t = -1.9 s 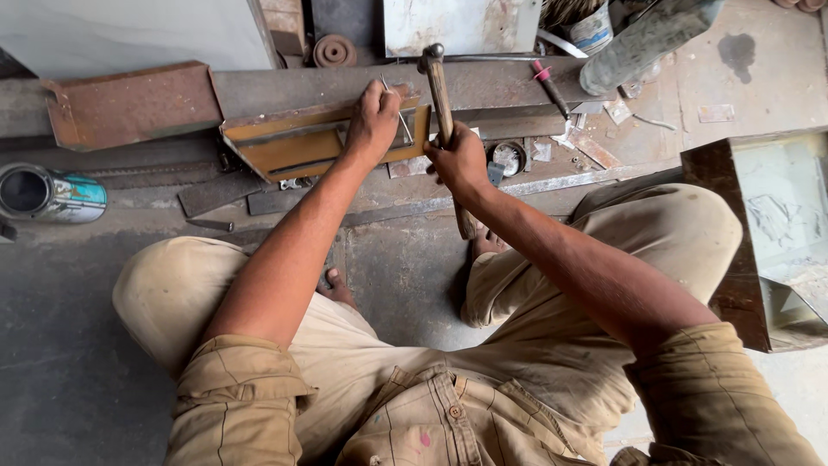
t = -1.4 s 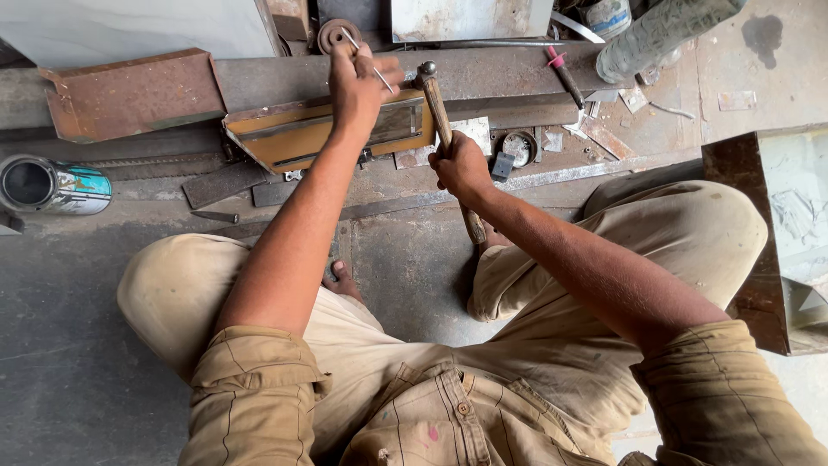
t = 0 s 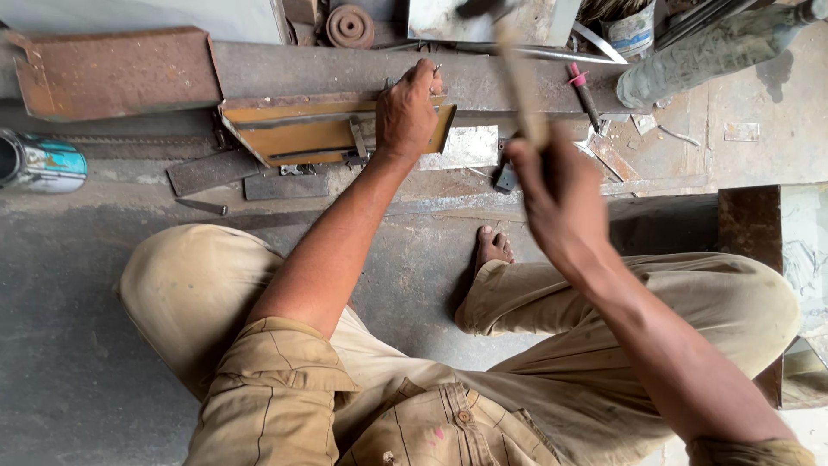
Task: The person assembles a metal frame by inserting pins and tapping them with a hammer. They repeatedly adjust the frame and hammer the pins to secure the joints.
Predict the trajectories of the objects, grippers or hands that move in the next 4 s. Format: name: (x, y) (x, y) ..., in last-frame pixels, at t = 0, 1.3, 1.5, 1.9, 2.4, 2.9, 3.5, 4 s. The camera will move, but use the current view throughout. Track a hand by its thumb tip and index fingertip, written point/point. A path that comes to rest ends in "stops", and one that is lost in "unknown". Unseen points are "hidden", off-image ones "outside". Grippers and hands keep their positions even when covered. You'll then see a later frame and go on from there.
ball-peen hammer with wooden handle: (520, 97) (429, 246) (402, 289) stops
thin metal pin punch: (432, 74) (427, 78) (426, 79) (419, 85) (416, 81) (413, 76) (272, 79) (148, 82)
left hand: (424, 78)/(432, 69) (415, 103)/(423, 42) (411, 105)/(419, 39) (398, 83)/(406, 54) (403, 86)/(412, 51) (426, 85)/(399, 33) (274, 62)/(265, 38) (175, 76)/(180, 65)
right hand: (517, 144)/(520, 153) (410, 240)/(423, 253) (440, 167)/(460, 156) (433, 90)/(432, 88) (408, 104)/(403, 102) (409, 61)/(409, 66) (421, 106)/(442, 99) (420, 105)/(440, 104)

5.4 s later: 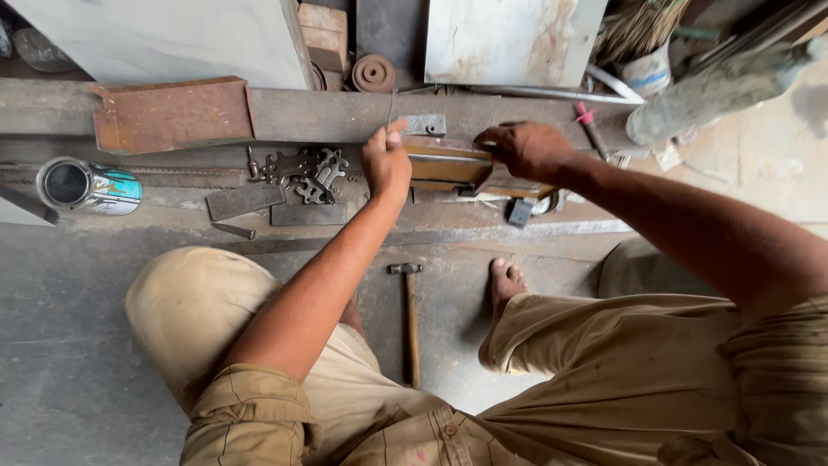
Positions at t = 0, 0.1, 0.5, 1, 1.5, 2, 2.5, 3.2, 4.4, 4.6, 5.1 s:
ball-peen hammer with wooden handle: (411, 320) (411, 320) (411, 320) (411, 320) (411, 320) (411, 320) (411, 320) (411, 320) (411, 320) (404, 304) (495, 206)
yellow and grey-green sheet-metal frame panel: (463, 171) (463, 163) (464, 160) (469, 150) (469, 150) (476, 151) (471, 153) stops
thin metal pin punch: (391, 110) (387, 108) (400, 114) hidden hidden hidden (420, 89) (416, 100) (428, 95) (430, 102) (438, 100)
left hand: (393, 133)/(402, 122) (389, 133)/(398, 118) (385, 137)/(394, 113) (358, 108)/(363, 114) (420, 107)/(425, 108) (417, 108)/(424, 114) (429, 91)/(438, 95) (429, 100)/(431, 104) (432, 104)/(436, 106) (435, 106)/(438, 106) (437, 114)/(442, 112)
right hand: (483, 155)/(475, 142) (486, 148)/(475, 144) (485, 149)/(469, 133) (485, 147)/(469, 132) (482, 146)/(466, 133) (482, 146)/(466, 129) (481, 147)/(464, 130) (482, 149)/(466, 132) (394, 305)/(423, 301) (388, 311)/(409, 305) (505, 246)/(513, 224)

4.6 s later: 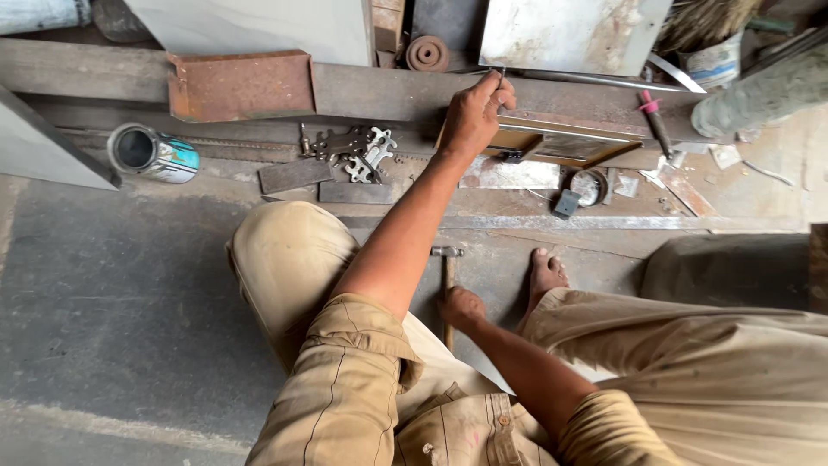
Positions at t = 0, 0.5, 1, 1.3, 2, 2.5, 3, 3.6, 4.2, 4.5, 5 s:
ball-peen hammer with wooden handle: (448, 289) (569, 190) (570, 120) (685, 106) (615, 116) (610, 117) (477, 281) (458, 331) stops
yellow and grey-green sheet-metal frame panel: (537, 142) (540, 142) (541, 141) (544, 136) (548, 142) (549, 143) (553, 143) (521, 177) (483, 258) (514, 250) (430, 230)
thin metal pin punch: (501, 80) (508, 79) (508, 91) (510, 92) (513, 90) (509, 93) (506, 95) hidden hidden hidden (542, 212)
left hand: (505, 85)/(508, 85) (505, 94)/(511, 92) (504, 100)/(513, 92) (502, 102)/(508, 100) (501, 101)/(509, 99) (497, 107)/(506, 106) (492, 98)/(501, 54) (435, 54)/(431, 34) (516, 225)/(508, 238) (508, 234)/(501, 233) (468, 219)/(471, 221)
right hand: (430, 296)/(450, 291) (572, 234)/(579, 212) (568, 178)/(587, 140) (621, 155)/(653, 126) (603, 197)/(619, 211) (580, 179)/(602, 185) (467, 272)/(484, 270) (528, 183)/(539, 180) (489, 261)/(490, 248) (494, 285)/(488, 281) (516, 210)/(522, 205)

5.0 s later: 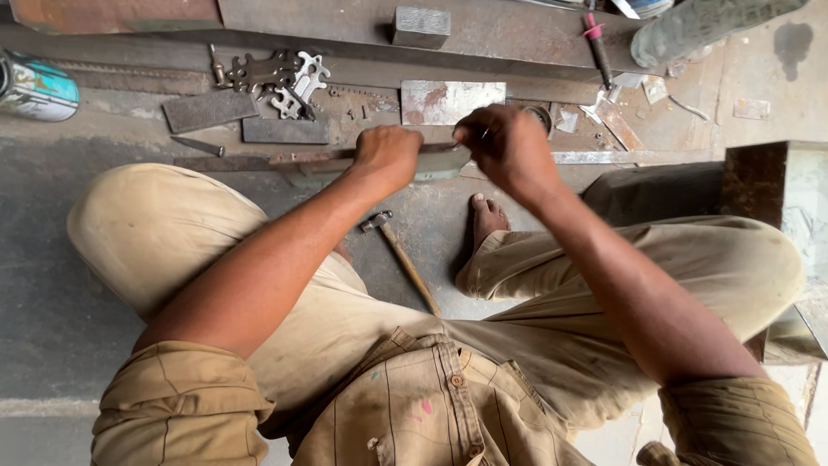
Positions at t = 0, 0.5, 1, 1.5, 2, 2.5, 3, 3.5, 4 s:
yellow and grey-green sheet-metal frame panel: (369, 163) (364, 187) (365, 183) (362, 189) (357, 189) (357, 189) (358, 190) (418, 120) (415, 161)
thin metal pin punch: (481, 135) (450, 156) (455, 148) (461, 139) (441, 165) (441, 171) (481, 176) (533, 182) (453, 242)
left hand: (408, 150)/(412, 154) (386, 182)/(386, 187) (390, 172)/(394, 174) (384, 180)/(389, 182) (383, 181)/(387, 184) (384, 184)/(387, 185) (388, 178)/(390, 181) (409, 111)/(392, 111) (455, 135)/(434, 135)
right hand: (455, 134)/(461, 128) (451, 143)/(456, 154) (466, 161)/(459, 166) (477, 119)/(470, 131) (445, 149)/(449, 161) (438, 168)/(442, 174) (421, 174)/(408, 170) (541, 96)/(521, 107) (431, 182)/(423, 186)

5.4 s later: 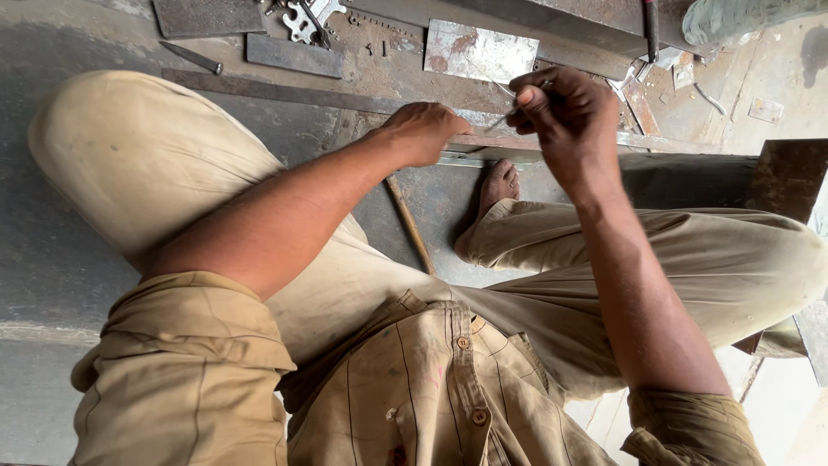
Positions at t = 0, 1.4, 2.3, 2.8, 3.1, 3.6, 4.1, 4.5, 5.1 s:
yellow and grey-green sheet-metal frame panel: (485, 148) (469, 153) (471, 143) (461, 76) (463, 44) (402, 91) (387, 119) (390, 128) (381, 146)
thin metal pin punch: (510, 114) (468, 154) hidden hidden hidden (666, 51) (572, 60) (562, 74) (537, 121)
left hand: (432, 139)/(459, 138) (415, 159)/(430, 158) (416, 144)/(426, 143) outside outside/(418, 7) (432, 77)/(443, 71) (437, 103)/(444, 102) (433, 111)/(436, 111) (439, 131)/(442, 137)
right hand: (521, 93)/(519, 90) (485, 141)/(476, 139) (456, 156)/(463, 117) (531, 68)/(544, 67) (576, 35)/(560, 52) (642, 58)/(636, 47) (544, 67)/(547, 59) (543, 83)/(543, 77) (521, 122)/(518, 114)

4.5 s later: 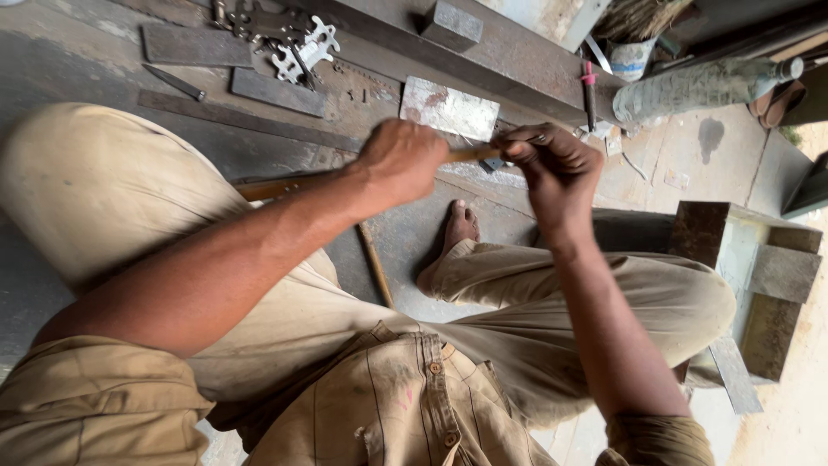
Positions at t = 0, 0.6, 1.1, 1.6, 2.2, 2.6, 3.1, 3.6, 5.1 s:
yellow and grey-green sheet-metal frame panel: (375, 171) (364, 186) (381, 183) (421, 108) (361, 160) (357, 186) (362, 190) stops
thin metal pin punch: (524, 140) (503, 175) hidden hidden hidden (496, 167) (441, 133) (457, 119) (442, 154)
left hand: (413, 159)/(415, 159) (415, 177)/(417, 182) (407, 193)/(412, 198) outside outside outside outside/(375, 2) outside/(388, 5) outside/(375, 18)
right hand: (509, 145)/(509, 141) (489, 175)/(487, 168) (448, 230)/(463, 183) (498, 172)/(501, 168) (476, 208)/(455, 206) (553, 201)/(539, 189) (454, 147)/(448, 144) (489, 94)/(493, 102) (489, 168)/(484, 181)

